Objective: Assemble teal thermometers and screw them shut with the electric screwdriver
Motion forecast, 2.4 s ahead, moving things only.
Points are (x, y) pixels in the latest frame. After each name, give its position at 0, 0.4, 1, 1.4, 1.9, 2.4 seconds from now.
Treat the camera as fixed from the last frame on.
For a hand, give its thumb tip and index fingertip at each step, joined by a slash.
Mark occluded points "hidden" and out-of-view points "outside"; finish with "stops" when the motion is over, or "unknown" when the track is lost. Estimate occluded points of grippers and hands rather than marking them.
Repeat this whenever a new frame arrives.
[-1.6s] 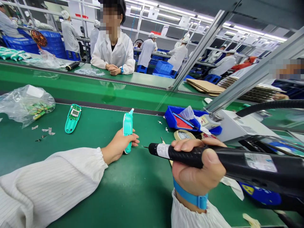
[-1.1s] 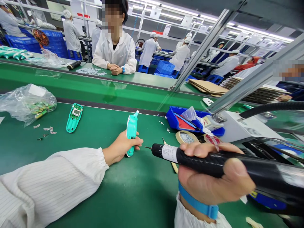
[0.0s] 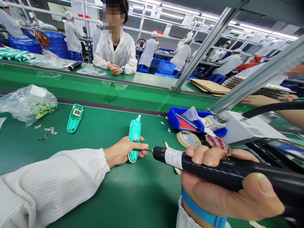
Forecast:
black electric screwdriver: (226, 173) (225, 177) (208, 179) (218, 182) (231, 186) (227, 191)
left hand: (148, 145)/(144, 139) (148, 140)/(145, 141) (147, 138)/(141, 138) (150, 143)/(145, 143) (153, 152)/(149, 144) (149, 143)/(146, 142)
right hand: (257, 176)/(235, 153) (271, 185)/(246, 159) (238, 187)/(216, 160) (283, 202)/(247, 166) (299, 200)/(260, 167) (292, 205)/(256, 172)

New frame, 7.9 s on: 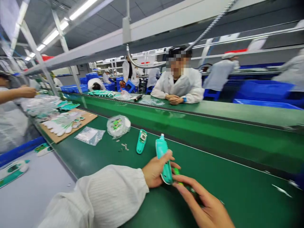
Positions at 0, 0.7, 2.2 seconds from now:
teal and white thermometer: (164, 160) (174, 169) (166, 148)
green battery: (176, 172) (178, 182) (165, 164)
green battery: (181, 183) (192, 194) hidden
left hand: (174, 153)/(176, 161) (176, 157)/(185, 173) (177, 156)/(175, 149)
right hand: (177, 189)/(171, 181) (175, 184)/(181, 183) (171, 187)/(173, 190)

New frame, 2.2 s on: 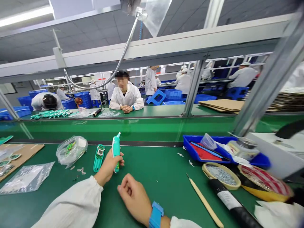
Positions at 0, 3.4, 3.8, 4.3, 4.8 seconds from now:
teal and white thermometer: (116, 152) outside (147, 162) (152, 168) (147, 177)
green battery: (117, 167) hidden hidden hidden (140, 192)
left hand: (124, 156)/(122, 151) outside (141, 176)/(143, 162) (150, 186)/(148, 166) (149, 182)/(151, 181)

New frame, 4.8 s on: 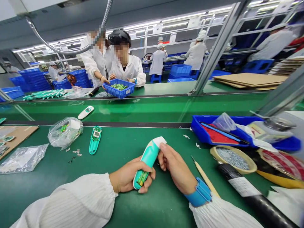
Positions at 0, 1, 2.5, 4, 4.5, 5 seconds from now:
teal and white thermometer: (149, 162) (152, 152) (166, 135) (202, 121) (220, 125) (200, 123)
green battery: (140, 178) hidden (100, 142) stops
green battery: (143, 179) hidden (156, 166) hidden (161, 170) (158, 142)
left hand: (151, 168)/(152, 165) (142, 164)/(145, 145) (154, 166)/(153, 165) (174, 162)/(171, 162) (181, 165)/(178, 151) (156, 144)/(154, 142)
right hand: (161, 142)/(161, 158) (156, 153)/(159, 137) (171, 136)/(173, 141) (227, 133)/(208, 135) (250, 144)/(230, 138) (220, 134)/(208, 135)

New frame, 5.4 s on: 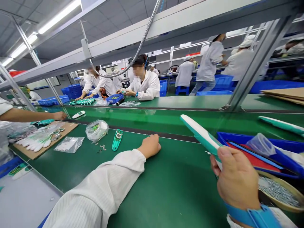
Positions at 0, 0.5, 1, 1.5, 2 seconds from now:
teal and white thermometer: (204, 139) (187, 146) (174, 186) (173, 187) (172, 184)
black electric screwdriver: outside outside outside outside (285, 222)
green battery: (163, 149) (146, 144) (127, 139) stops
left hand: (158, 144)/(157, 141) (151, 140)/(144, 125) (188, 190)/(183, 188) (170, 165)/(187, 179) (167, 164)/(183, 177)
right hand: (218, 145)/(218, 150) (191, 148)/(195, 152) outside outside unknown

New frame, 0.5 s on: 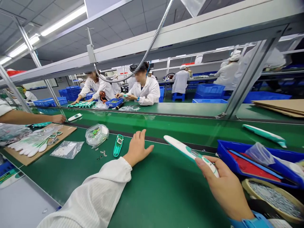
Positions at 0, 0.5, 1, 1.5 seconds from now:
teal and white thermometer: (191, 154) (180, 197) (178, 197) (177, 195)
black electric screwdriver: (271, 215) (271, 215) outside outside
green battery: (151, 152) (131, 146) stops
left hand: (153, 147)/(146, 131) (195, 203)/(189, 200) (174, 174)/(192, 189) (171, 172)/(188, 186)
right hand: (196, 157)/(199, 160) outside outside unknown

